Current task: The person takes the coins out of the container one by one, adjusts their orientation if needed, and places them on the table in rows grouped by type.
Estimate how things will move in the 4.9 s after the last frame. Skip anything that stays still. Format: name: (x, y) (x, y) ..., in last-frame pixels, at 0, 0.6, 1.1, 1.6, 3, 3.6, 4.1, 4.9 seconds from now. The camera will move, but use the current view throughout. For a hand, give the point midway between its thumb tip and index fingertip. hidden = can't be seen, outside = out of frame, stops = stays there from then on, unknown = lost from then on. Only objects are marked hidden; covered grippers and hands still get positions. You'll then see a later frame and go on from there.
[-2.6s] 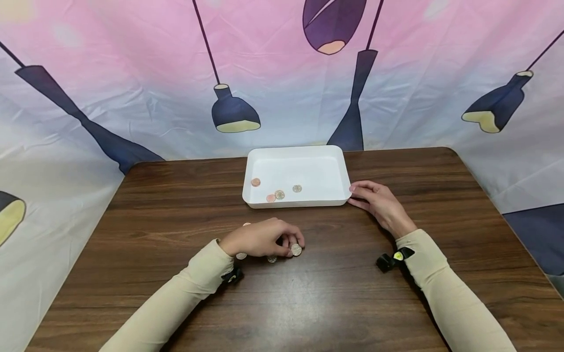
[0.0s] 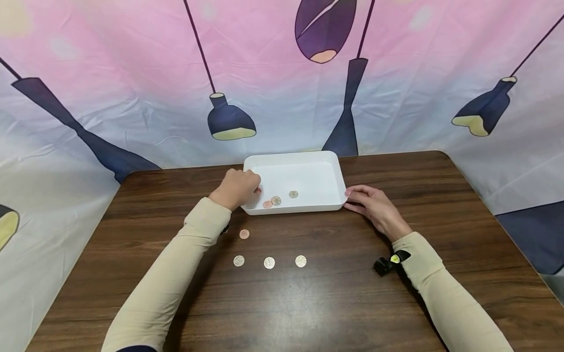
copper coin: (258, 190) (273, 189) (275, 188) (274, 189) (275, 186) (268, 207) (269, 231) (270, 233)
left hand: (247, 190) (266, 189) (270, 191) (268, 189) (268, 186) (261, 207) (262, 231) (264, 230)

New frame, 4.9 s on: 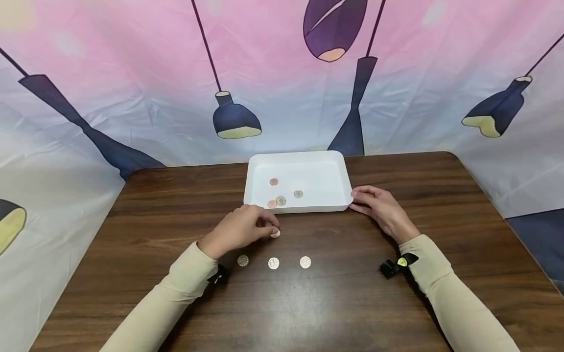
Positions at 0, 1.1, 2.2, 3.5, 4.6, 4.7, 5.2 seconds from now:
silver coin: (281, 200) (283, 199) (284, 189) (282, 189) (310, 219) (317, 230) (331, 253)
left hand: (269, 230) (277, 201) (277, 191) (274, 188) (304, 220) (312, 231) (325, 258)

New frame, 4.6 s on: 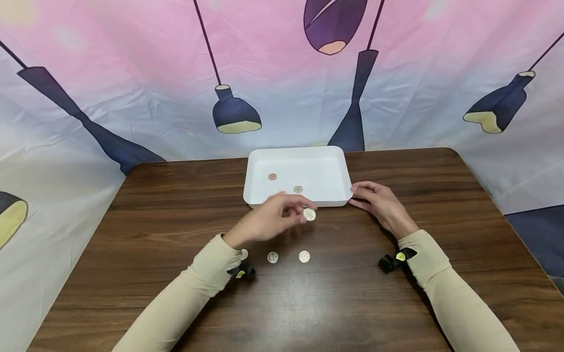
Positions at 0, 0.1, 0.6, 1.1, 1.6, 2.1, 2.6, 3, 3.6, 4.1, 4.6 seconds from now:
silver coin: (309, 214) (316, 225) (330, 249) (333, 255) stops
copper coin: (271, 199) (271, 199) (271, 199) (271, 199) (271, 199) (271, 199) (271, 199) (272, 199) (271, 188) (271, 187) (275, 189)
left hand: (303, 216) (311, 227) (324, 253) (325, 258) (325, 256) (314, 214) (268, 186) (266, 198) (265, 188) stops

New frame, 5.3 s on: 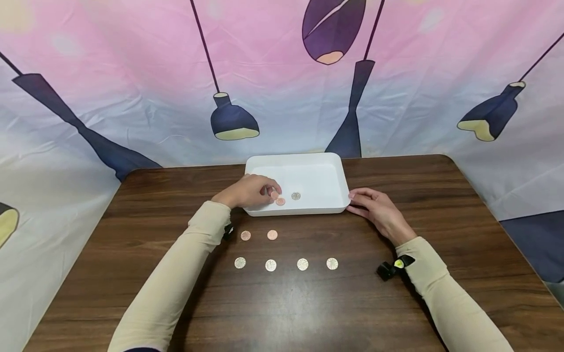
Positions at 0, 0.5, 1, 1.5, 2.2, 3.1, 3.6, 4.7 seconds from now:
copper coin: (274, 195) (274, 192) (277, 188) (295, 219) (300, 234) stops
left hand: (269, 197) (269, 193) (271, 189) (286, 217) (292, 234) (286, 207) (272, 202) (274, 197)

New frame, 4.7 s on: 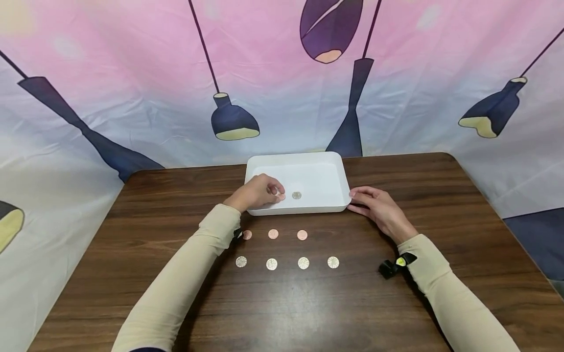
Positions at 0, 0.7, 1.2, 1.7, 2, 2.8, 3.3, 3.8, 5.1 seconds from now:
copper coin: (280, 197) (279, 196) (279, 198) (278, 198) (278, 197) (285, 193) (309, 199) (326, 222) (330, 234)
left hand: (275, 197) (274, 196) (278, 198) (274, 200) (276, 201) (278, 193) (303, 200) (321, 224) (324, 227)

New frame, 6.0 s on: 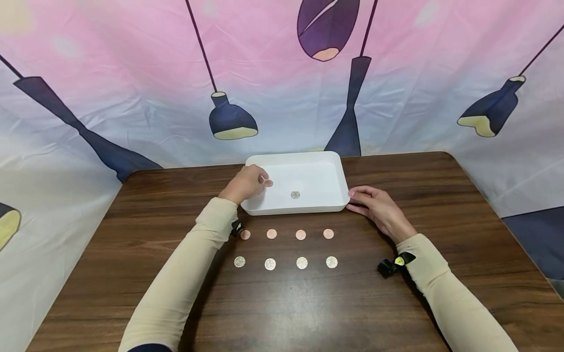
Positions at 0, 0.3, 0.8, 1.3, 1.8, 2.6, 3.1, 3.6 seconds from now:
copper coin: (269, 183) (271, 183) (280, 184) (281, 184) (279, 183) (282, 189) (286, 189) (298, 184)
left hand: (261, 182) (264, 184) (274, 183) (276, 184) (274, 183) (274, 185) (280, 188) (291, 185)

